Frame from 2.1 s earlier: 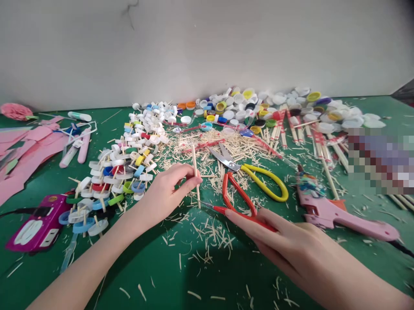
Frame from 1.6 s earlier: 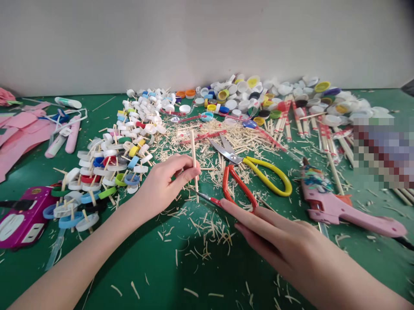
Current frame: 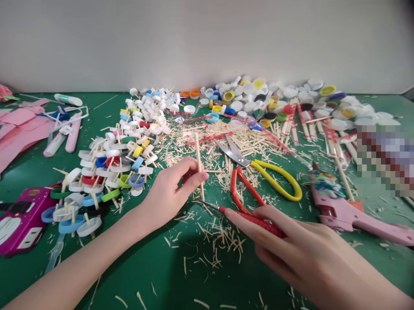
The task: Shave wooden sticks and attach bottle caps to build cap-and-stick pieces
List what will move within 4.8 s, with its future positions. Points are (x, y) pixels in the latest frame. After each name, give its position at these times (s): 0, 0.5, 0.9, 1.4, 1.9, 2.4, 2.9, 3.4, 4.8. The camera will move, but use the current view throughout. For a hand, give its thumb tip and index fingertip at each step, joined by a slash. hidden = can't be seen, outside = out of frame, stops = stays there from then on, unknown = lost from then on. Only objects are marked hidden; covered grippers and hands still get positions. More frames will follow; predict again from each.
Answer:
thin wooden stick: (200, 167) (201, 165) (208, 166) (210, 170) (214, 177) (206, 168) (207, 168) (208, 167) (216, 173)
red utility knife: (247, 220) (247, 221) (246, 222) (255, 232) (254, 230) (252, 227) (260, 227) (255, 225) (247, 225)
left hand: (206, 174)/(202, 181) (208, 177)/(204, 184) (213, 182)/(207, 185) (215, 184)/(210, 188) (215, 191)/(214, 194) (213, 182)/(207, 185) (212, 184)/(209, 185) (216, 183)/(211, 185) (219, 188)/(215, 190)

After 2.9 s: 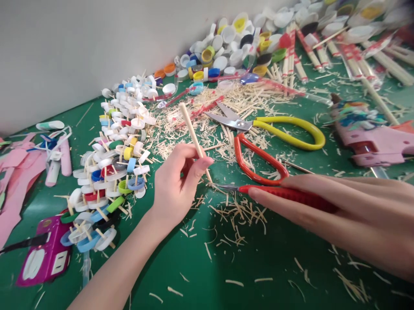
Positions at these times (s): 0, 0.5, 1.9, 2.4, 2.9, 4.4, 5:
thin wooden stick: (197, 146) (198, 144) (209, 147) (192, 146) (175, 143) (208, 146) (203, 140)
red utility knife: (279, 193) (273, 192) (264, 194) (275, 187) (276, 184) (267, 187) hidden
left hand: (209, 162)/(206, 164) (212, 160)/(208, 164) (217, 164)/(214, 167) (205, 154)/(203, 161) (182, 142)/(182, 151) (214, 160)/(213, 164) (211, 153)/(209, 160)
right hand: (316, 207)/(256, 192) (319, 202)/(256, 192) (303, 209)/(243, 189) (297, 203)/(253, 184) (296, 200)/(258, 179) (280, 200)/(234, 177) (256, 194)/(215, 176)

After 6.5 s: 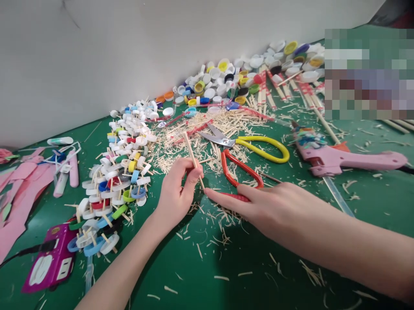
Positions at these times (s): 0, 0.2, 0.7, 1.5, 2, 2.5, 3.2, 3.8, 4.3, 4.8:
red utility knife: (233, 197) (230, 191) (234, 196) (231, 193) (231, 194) (229, 194) (232, 192) (227, 193) (236, 197) (236, 188)
right hand: (254, 204)/(209, 187) (254, 196)/(209, 182) (256, 202)/(212, 189) (263, 200)/(209, 186) (260, 201)/(210, 190) (257, 200)/(209, 187) (261, 196)/(211, 187) (248, 198)/(206, 182) (262, 206)/(214, 192) (251, 199)/(214, 184)

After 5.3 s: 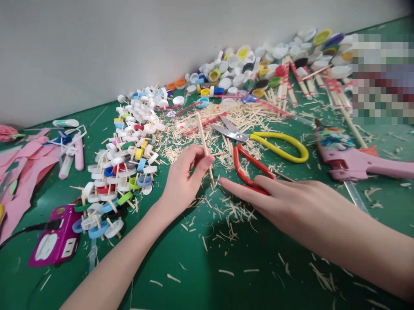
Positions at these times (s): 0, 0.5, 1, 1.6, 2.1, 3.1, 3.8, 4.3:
thin wooden stick: (206, 149) (208, 150) (215, 155) (212, 152) (208, 154) (215, 153) (207, 150) (207, 148)
red utility knife: (250, 188) (248, 187) (246, 192) (252, 190) (254, 202) (249, 194) (247, 190) (246, 187)
left hand: (212, 157)/(210, 163) (214, 158)/(213, 165) (218, 162)/(215, 170) (217, 161)/(213, 168) (216, 163)/(213, 170) (219, 166)/(218, 171) (211, 159)/(211, 166) (212, 158)/(213, 169)
right hand: (280, 202)/(226, 181) (267, 199)/(221, 176) (273, 203)/(222, 179) (264, 199)/(224, 182) (280, 212)/(227, 189) (278, 206)/(225, 185) (263, 201)/(228, 183) (275, 196)/(225, 179)

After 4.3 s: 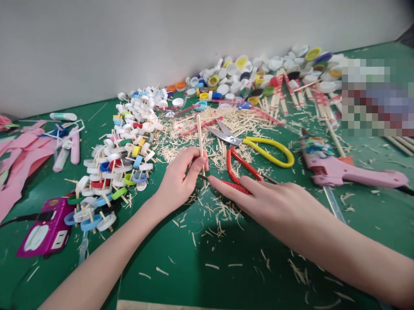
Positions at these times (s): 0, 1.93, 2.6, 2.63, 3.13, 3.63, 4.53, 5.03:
thin wooden stick: (201, 148) (201, 150) (203, 151) (205, 152) (203, 154) (206, 156) (206, 154) (211, 157)
red utility knife: (235, 187) hidden (240, 191) (241, 191) (240, 193) (244, 195) (236, 196) (237, 199)
left hand: (205, 158)/(206, 168) (204, 157)/(206, 170) (206, 159)/(206, 172) (206, 159)/(206, 172) (208, 161)/(207, 173) (209, 162)/(209, 174) (210, 163)/(209, 176) (214, 166)/(211, 179)

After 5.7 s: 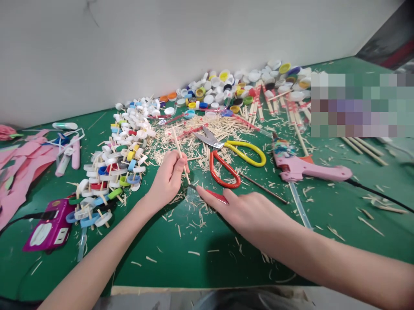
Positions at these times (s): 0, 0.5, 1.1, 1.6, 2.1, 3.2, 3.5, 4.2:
thin wooden stick: (182, 158) (183, 153) (174, 152) (172, 154) (174, 156) (196, 176) (199, 182) (211, 182)
red utility knife: (216, 196) (224, 189) (221, 189) (216, 192) (217, 193) (221, 203) stops
left hand: (185, 159)/(187, 169) (187, 158)/(188, 168) (179, 153)/(180, 159) (173, 151)/(175, 154) (172, 155)/(175, 156) (188, 171)/(175, 151) (205, 184)/(212, 177) (204, 180)/(209, 176)
right hand: (235, 206)/(200, 186) (241, 197)/(204, 183) (230, 193)/(204, 180) (225, 194)/(207, 181) (224, 195)/(208, 182) (220, 185)/(226, 193) (221, 188)/(226, 192) (225, 185)/(220, 182)

